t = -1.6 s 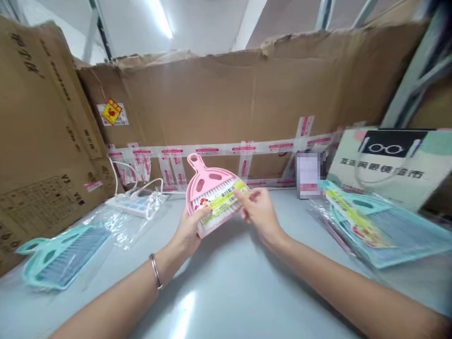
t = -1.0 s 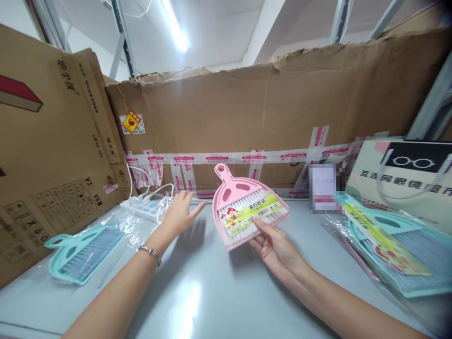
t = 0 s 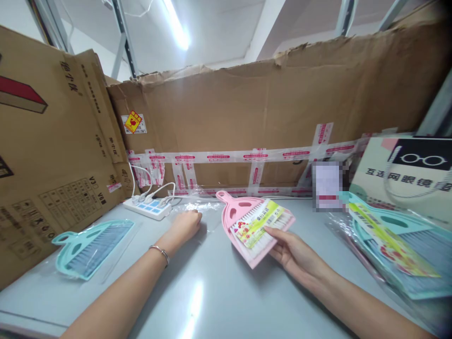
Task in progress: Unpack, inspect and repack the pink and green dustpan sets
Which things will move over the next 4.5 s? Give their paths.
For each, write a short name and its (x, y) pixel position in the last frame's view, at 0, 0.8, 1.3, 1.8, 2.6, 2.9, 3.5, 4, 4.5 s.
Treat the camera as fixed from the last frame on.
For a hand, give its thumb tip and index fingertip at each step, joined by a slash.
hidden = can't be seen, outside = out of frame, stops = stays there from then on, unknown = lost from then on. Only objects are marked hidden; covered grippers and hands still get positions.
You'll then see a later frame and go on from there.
pink dustpan: (254, 226) (242, 237) (252, 217) (249, 220) (243, 211) (251, 205) (239, 205) (240, 214) (238, 213)
pink hand brush: (248, 218) (237, 222) (247, 206) (246, 209) (240, 203) (249, 197) (239, 197) (237, 204) (233, 204)
yellow-green label card: (259, 227) (256, 229) (260, 221) (251, 227) (246, 216) (254, 208) (242, 217) (243, 226) (253, 219)
clear plastic bag: (196, 205) (230, 210) (240, 197) (243, 199) (241, 229) (249, 222) (235, 208) (237, 220) (243, 213)
left hand: (196, 220)/(198, 225) (239, 237)/(242, 240) (241, 224)/(231, 210) (238, 229)/(233, 212) (230, 224)/(230, 223) (218, 210)/(221, 201) (218, 212)/(219, 208) (222, 214)/(217, 203) (229, 216)/(226, 215)
right hand: (262, 229)/(261, 224) (250, 235)/(249, 232) (259, 226)/(259, 219) (267, 216)/(265, 216) (264, 229)/(263, 222) (271, 224)/(270, 218) (262, 227)/(266, 204) (262, 223)/(258, 211) (260, 218)/(262, 217)

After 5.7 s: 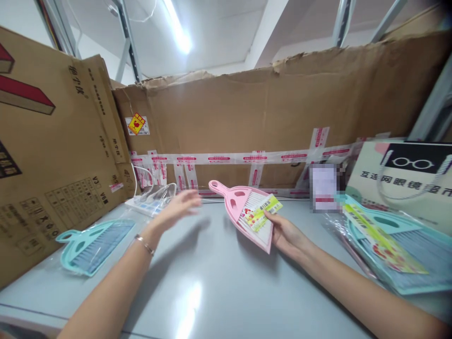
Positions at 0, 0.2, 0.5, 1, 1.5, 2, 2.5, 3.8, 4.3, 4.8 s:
pink dustpan: (248, 215) (240, 225) (234, 219) (222, 229) (194, 233) (196, 220) (195, 214) stops
pink hand brush: (243, 207) (235, 217) (230, 212) (219, 215) (224, 218) (239, 228) (235, 232) stops
yellow-green label card: (260, 214) (254, 227) (265, 215) (282, 236) stops
green dustpan: (395, 243) (395, 243) (395, 243) (395, 243) (395, 243) (395, 243) (406, 249) (236, 202) (277, 187) (262, 195)
green hand brush: (388, 234) (388, 234) (388, 234) (388, 234) (388, 234) (388, 234) (397, 238) (232, 196) (270, 181) (255, 188)
yellow-green label card: (381, 239) (381, 239) (381, 239) (381, 239) (381, 239) (381, 239) (384, 238) (225, 199) (291, 220) (291, 220)
clear plastic bag: (387, 249) (387, 249) (387, 249) (387, 249) (387, 249) (387, 249) (396, 254) (237, 204) (154, 195) (151, 207)
left hand: (193, 199)/(190, 190) (218, 210)/(220, 204) (218, 207)/(216, 194) (212, 223)/(210, 207) (181, 236)/(180, 226) (182, 238)/(190, 241) (193, 226)/(201, 215) (217, 193)/(212, 204) (133, 185)/(134, 193) (217, 194)/(216, 176)
right hand: (261, 215)/(259, 211) (255, 220)/(251, 216) (246, 208)/(246, 196) (221, 219)/(212, 216) (231, 221)/(226, 227) (244, 228)/(233, 230) (402, 220)/(435, 222) (255, 213)/(263, 210) (291, 193)/(299, 188) (281, 195)/(290, 191)

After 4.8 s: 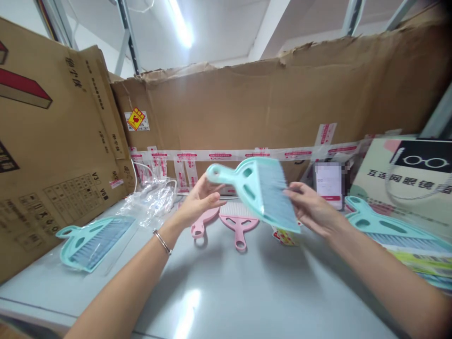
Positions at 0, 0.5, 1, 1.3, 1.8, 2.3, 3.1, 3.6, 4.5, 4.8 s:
green dustpan: (263, 192) (236, 218) (190, 189) (205, 206) (207, 207) (193, 205) stops
green hand brush: (256, 186) hidden (236, 195) (239, 217) (247, 237) stops
green dustpan: (401, 243) (401, 243) (401, 243) (401, 243) (368, 221) (348, 209) (244, 207) (239, 204) (248, 207) (269, 203)
green hand brush: (391, 234) (391, 234) (391, 234) (391, 234) (360, 213) (339, 199) (237, 199) (231, 198) (242, 199) (261, 197)
yellow-green label card: (417, 262) (417, 262) (417, 262) (417, 262) (382, 237) (359, 220) (258, 213) (256, 213) (319, 236) (319, 236)
clear plastic bag: (406, 253) (406, 253) (406, 253) (406, 253) (367, 232) (345, 219) (250, 205) (243, 203) (247, 204) (176, 179)
left hand: (216, 191)/(216, 173) (230, 210)/(226, 188) (197, 192)/(190, 183) (193, 216)/(199, 215) (195, 220)/(206, 216) (217, 200)/(223, 197) (219, 193)/(213, 201) (214, 194)/(208, 208) (227, 200)/(222, 215) (158, 174)/(161, 185)
right hand: (283, 193)/(292, 188) (235, 204)/(230, 196) (247, 202)/(241, 202) (256, 220)/(244, 221) unknown

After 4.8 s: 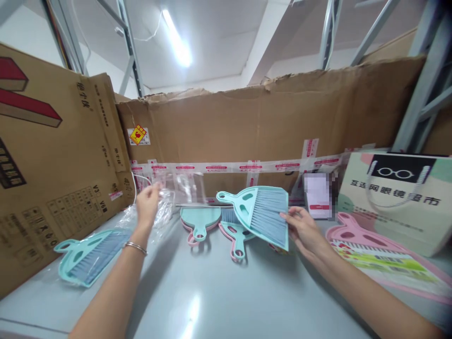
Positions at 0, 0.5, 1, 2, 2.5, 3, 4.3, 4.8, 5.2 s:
green dustpan: (262, 214) (255, 218) (247, 238) (200, 219) (192, 220) stops
green hand brush: (254, 208) (247, 210) (246, 212) (242, 232) stops
clear plastic bag: (177, 191) (146, 214) (146, 214) (146, 214) (146, 214) (146, 214) (146, 214) (146, 214) hidden
pink dustpan: (378, 254) (378, 254) (378, 254) (378, 254) (395, 256) (246, 230) (239, 222) (241, 220) (269, 218)
pink hand brush: (367, 243) (367, 243) (367, 243) (367, 243) (377, 243) (239, 217) (231, 212) (235, 211) (259, 210)
yellow-green label card: (381, 264) (381, 264) (381, 264) (381, 264) (396, 258) (251, 242) (270, 236) (335, 265) (335, 265)
clear plastic bag: (385, 263) (385, 263) (385, 263) (385, 263) (398, 264) (256, 254) (247, 230) (244, 224) (166, 205)
left hand: (159, 187)/(162, 197) (219, 216)/(221, 191) (236, 230)/(230, 208) (183, 227)/(196, 215) (186, 214)/(195, 209) (226, 206)/(228, 209) (214, 207)/(208, 221) (221, 210)/(217, 226) (161, 194)/(156, 199)
right hand: (279, 214)/(291, 214) (272, 217)/(283, 216) (238, 222)/(230, 213) (301, 226)/(293, 224) outside (283, 209)/(285, 218) (273, 223)/(279, 221) (259, 228)/(266, 228) (283, 220)/(296, 217)

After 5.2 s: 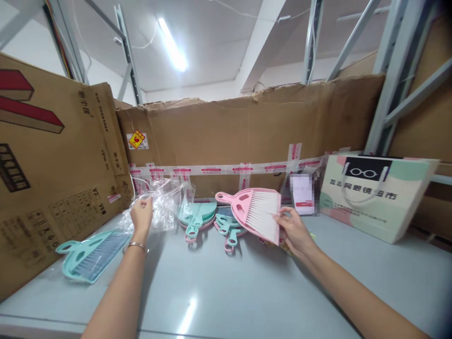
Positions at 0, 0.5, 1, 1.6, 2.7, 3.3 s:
pink dustpan: (257, 213) (231, 221) (206, 221) (208, 240) (229, 258) (232, 257)
pink hand brush: (250, 207) (227, 214) (257, 208) (278, 220) (229, 243) (230, 244)
clear plastic bag: (166, 204) (154, 218) stops
left hand: (161, 195)/(156, 199) (206, 204)/(208, 194) (189, 197)/(194, 190) (201, 205)/(211, 198) (224, 215)/(230, 213) (231, 221)/(235, 213)
right hand: (269, 215)/(281, 212) (255, 217)/(262, 214) (258, 203)/(262, 204) (278, 210)/(290, 213) (234, 221)/(239, 226) (234, 223)/(241, 227)

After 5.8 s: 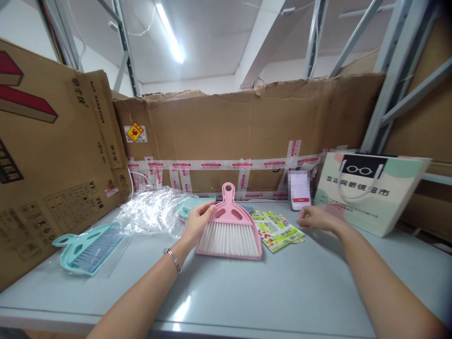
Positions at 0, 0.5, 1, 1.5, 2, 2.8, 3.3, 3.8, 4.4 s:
pink dustpan: (229, 232) (230, 232) (225, 216) (227, 213) (236, 214) (224, 234) (231, 225) (240, 210) (232, 219)
pink hand brush: (229, 222) (230, 223) (222, 207) (223, 203) (231, 204) (218, 224) (223, 209) (235, 200) (228, 209)
yellow-green label card: (284, 238) (266, 230) (248, 221) (230, 212) (235, 209) (228, 231) (245, 213) (245, 207) (235, 214)
clear plastic bag: (152, 212) (152, 212) (152, 212) (152, 212) (152, 212) (200, 194) (225, 201) (233, 191) (232, 213)
left hand: (216, 206)/(217, 202) (218, 206)/(218, 205) (207, 197)/(212, 204) (220, 206)/(211, 203) (210, 198)/(210, 198) (203, 203)/(204, 207) (231, 222)/(234, 225) (223, 206)/(216, 201) (220, 211)/(219, 213)

